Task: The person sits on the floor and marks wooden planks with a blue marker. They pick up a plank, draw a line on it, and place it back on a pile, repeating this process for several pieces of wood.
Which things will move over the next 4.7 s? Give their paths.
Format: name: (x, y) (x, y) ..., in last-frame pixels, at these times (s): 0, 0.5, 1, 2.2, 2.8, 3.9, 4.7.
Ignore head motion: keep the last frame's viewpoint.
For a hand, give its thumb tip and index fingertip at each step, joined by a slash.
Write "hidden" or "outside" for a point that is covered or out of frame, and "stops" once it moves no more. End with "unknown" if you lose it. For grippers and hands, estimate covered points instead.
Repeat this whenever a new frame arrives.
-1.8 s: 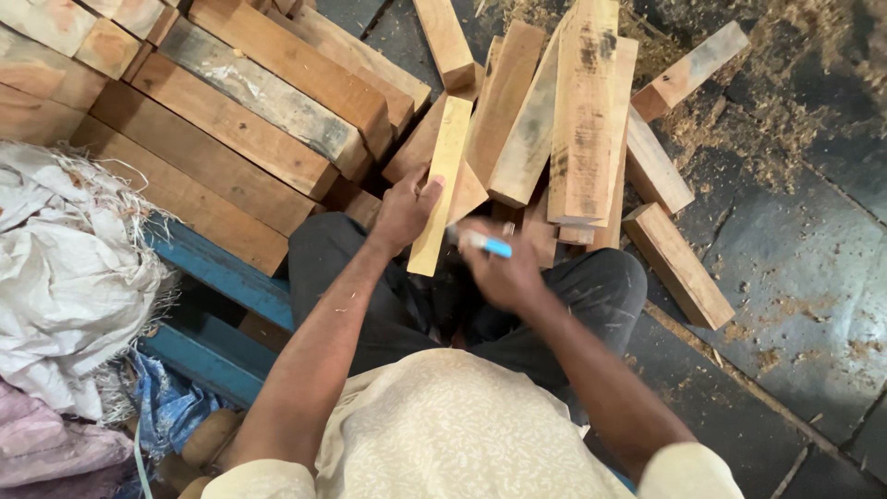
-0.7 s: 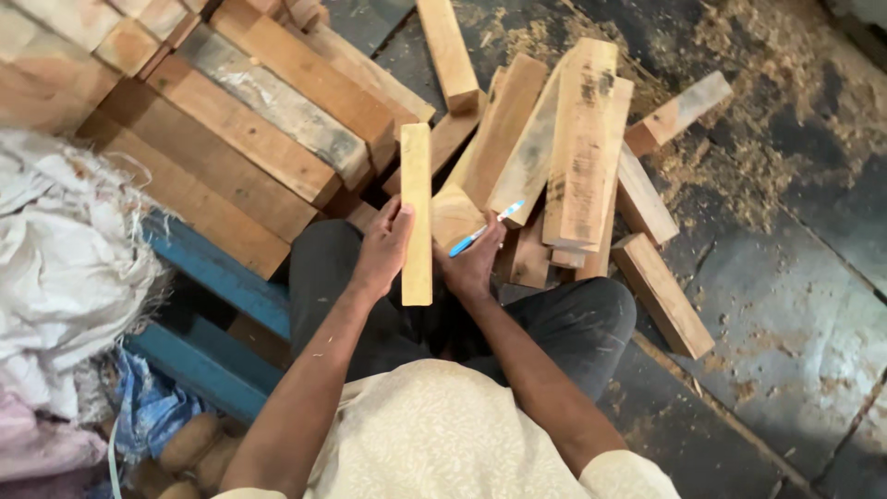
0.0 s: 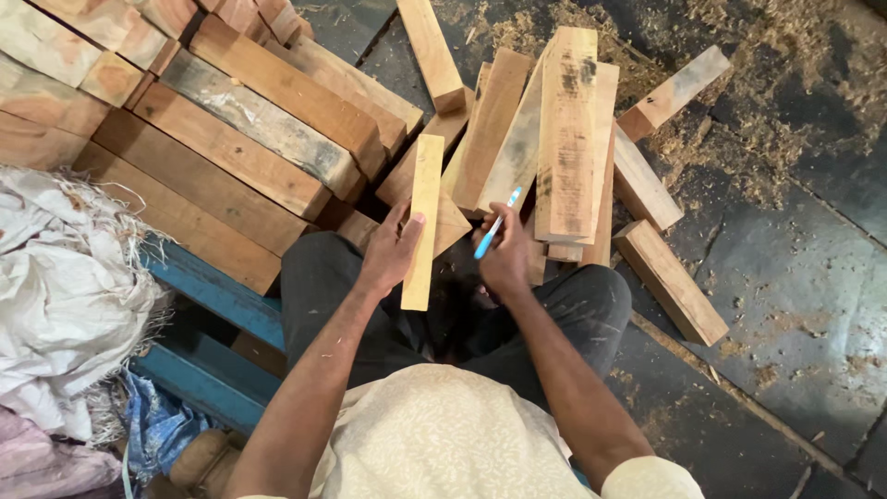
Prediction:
blue and white marker: (495, 226) (488, 208) (484, 202) (482, 217) hidden (433, 121) (418, 35)
thin yellow wooden strip: (423, 222) (424, 222) (426, 215) (303, 246) (319, 232) (285, 133) (288, 136)
pale yellow wooden block: (443, 226) (443, 226) (443, 226) (443, 226) (583, 184) (730, 185) (730, 185)
light tan wooden block: (363, 86) (363, 86) (363, 86) (363, 86) (363, 86) (376, 81) (377, 39)
left hand: (421, 217)/(412, 200) (423, 217)/(419, 199) (425, 213)/(417, 196) (291, 243)/(304, 234) (309, 226)/(322, 225) (283, 131)/(279, 131) (282, 129)/(277, 130)
right hand: (473, 235)/(491, 207) (472, 203)/(467, 195) (468, 196)/(464, 190) (419, 249)/(442, 218) (563, 169)/(598, 169) (434, 125)/(431, 114) (401, 67)/(413, 19)

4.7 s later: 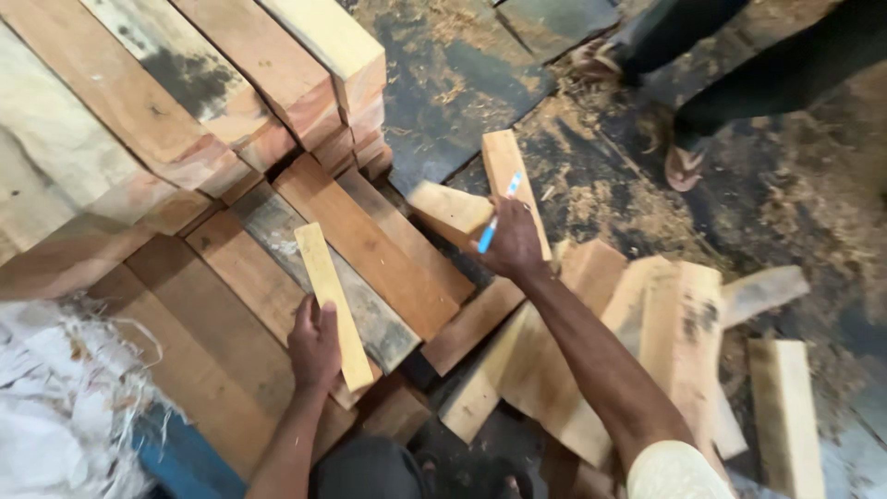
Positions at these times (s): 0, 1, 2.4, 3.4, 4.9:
blue and white marker: (499, 213) (538, 451) (620, 496) outside (554, 460)
thin yellow wooden strip: (334, 306) outside outside outside outside
light tan wooden block: (457, 218) (504, 491) (541, 471) (541, 471) (507, 474)
left hand: (330, 302)/(321, 293) (426, 494)/(440, 470) (543, 497)/(538, 468) (531, 482)/(505, 443) outside/(416, 482)
right hand: (473, 240)/(496, 197) (487, 489)/(536, 425) (604, 488)/(589, 460) (586, 494)/(580, 467) outside/(545, 432)

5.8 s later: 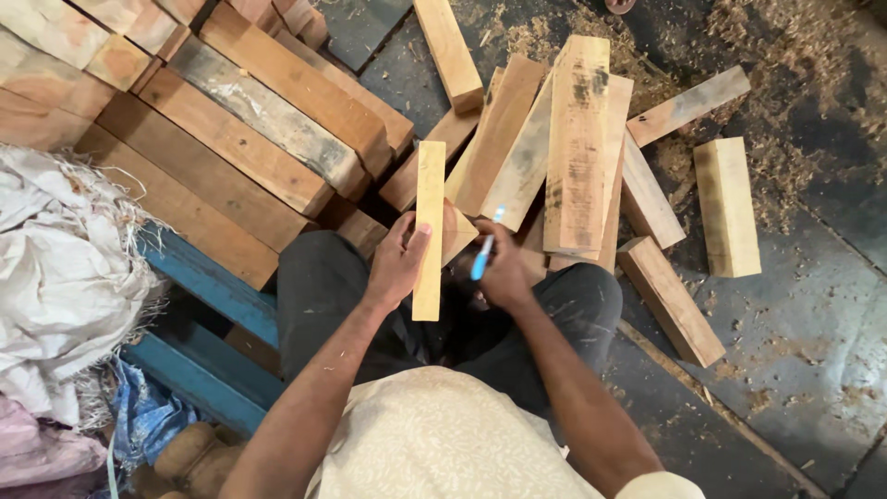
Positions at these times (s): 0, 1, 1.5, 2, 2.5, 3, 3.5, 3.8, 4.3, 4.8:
blue and white marker: (486, 247) (487, 247) (482, 202) (527, 234) (516, 255) (501, 249) (498, 223) (454, 206) (547, 361) (479, 191)
thin yellow wooden strip: (428, 230) (445, 234) (438, 242) (331, 212) (162, 215) stops
light tan wooden block: (452, 230) (443, 230) (443, 230) (443, 230) (443, 230) (443, 230) (443, 230) (432, 229) (457, 235) (428, 210)
left hand: (427, 225)/(427, 217) (437, 225)/(432, 215) (436, 224)/(429, 211) (331, 203)/(340, 199) (321, 230)/(332, 221) (436, 399)/(467, 385) (203, 235)/(253, 197) (375, 245)/(395, 256) (435, 202)/(455, 187) (389, 236)/(385, 168)
right hand: (465, 259)/(484, 222) (467, 241)/(463, 230) (466, 209)/(469, 223) (509, 219)/(505, 212) (497, 241)/(493, 234) (482, 243)/(486, 233) (462, 227)/(491, 202) (423, 244)/(452, 189) (497, 385)/(546, 315) (414, 244)/(454, 177)

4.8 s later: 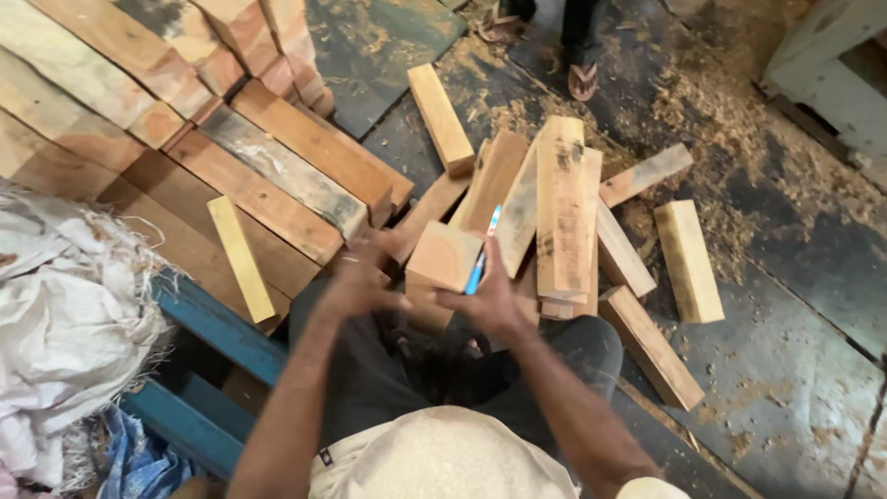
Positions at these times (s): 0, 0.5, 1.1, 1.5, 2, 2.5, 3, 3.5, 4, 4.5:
blue and white marker: (484, 251) (479, 287) (479, 299) (475, 296) (510, 283) (500, 281) (493, 275) (486, 269) (487, 300) (488, 262)
thin yellow wooden strip: (241, 259) (243, 283) (403, 270) (444, 264) (466, 262) (476, 260) (472, 258) (460, 256) (458, 261) (406, 274)
light tan wooden block: (441, 270) (444, 288) (445, 292) (450, 288) stops
left hand: (404, 298)/(399, 241) (266, 288)/(222, 288) (387, 271)/(410, 277) (433, 276)/(426, 264) (446, 276)/(439, 269) (448, 273)/(445, 270) (446, 270)/(442, 264) (442, 266)/(439, 258) (443, 269)/(440, 263) (390, 275)/(397, 272)
right hand: (432, 299)/(461, 242) (428, 302)/(477, 272) (422, 311)/(473, 282) (436, 317)/(470, 280) (503, 277)/(495, 266) (489, 274)/(484, 264) (480, 266)/(479, 259) (473, 264)/(472, 256) (470, 299)/(466, 303) (477, 302)/(474, 252)

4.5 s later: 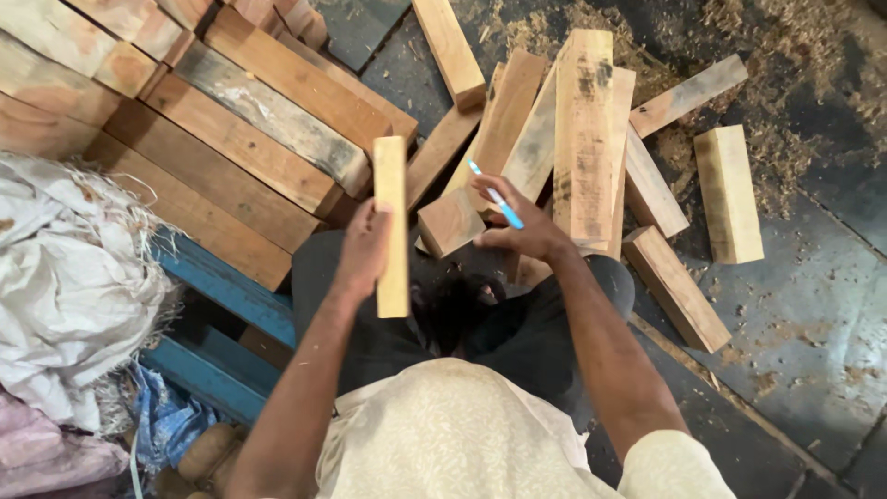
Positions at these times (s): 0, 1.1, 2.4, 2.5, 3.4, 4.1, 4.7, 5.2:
blue and white marker: (498, 197) (486, 239) (501, 207) (499, 207) (402, 285) (479, 221) (472, 232) (654, 130)
thin yellow wooden strip: (391, 226) (438, 232) (439, 228) (440, 228) (310, 227) (296, 253) (382, 234) (291, 248)
light tan wooden block: (449, 223) (460, 224) (455, 223) (455, 223) (455, 223) (469, 237) (446, 216) (620, 160)
left hand: (387, 210)/(395, 206) (442, 212)/(439, 204) (446, 214)/(439, 203) (449, 210)/(441, 199) (295, 210)/(307, 203) (278, 240)/(295, 231) (366, 217)/(380, 204) (272, 232)/(289, 225)
right hand: (483, 242)/(482, 183) (463, 259)/(489, 222) (485, 198)/(483, 189) (483, 200)/(481, 191) (408, 308)/(404, 298) (451, 257)/(472, 214) (424, 253)/(461, 214) (614, 134)/(622, 136)

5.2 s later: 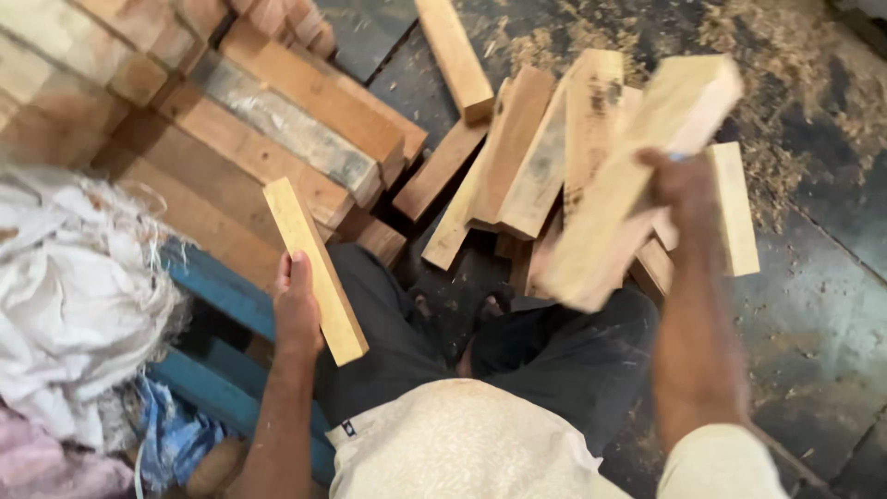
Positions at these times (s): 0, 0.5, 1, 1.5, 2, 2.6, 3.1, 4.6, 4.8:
blue and white marker: (679, 157) (497, 123) (438, 126) (458, 40) (528, 134) (494, 238) (498, 253) (512, 240) (510, 241)
thin yellow wooden strip: (316, 272) (333, 250) (331, 259) (343, 251) (341, 244) (421, 264) (450, 260) (453, 254) (453, 253)
light tan wooden block: (640, 183) (680, 214) stops
brown wooden block: (371, 100) (371, 100) (366, 97) (416, 102) (462, 203) (460, 249) (470, 248) (479, 248) (479, 248)
left hand: (298, 256)/(313, 247) (319, 239)/(327, 235) (324, 248)/(325, 241) (331, 237)/(332, 236) (326, 230)/(337, 227) (414, 251)/(424, 240) (448, 244)/(445, 233) (456, 243)/(447, 226) (456, 242)/(444, 226)
right hand: (639, 159)/(645, 160) (484, 145)/(498, 122) (411, 162)/(430, 123) (419, 113)/(440, 69) (467, 198)/(500, 149) (451, 287)/(486, 215) (461, 294)/(492, 235) (496, 235)/(493, 219) (493, 235)/(490, 219)

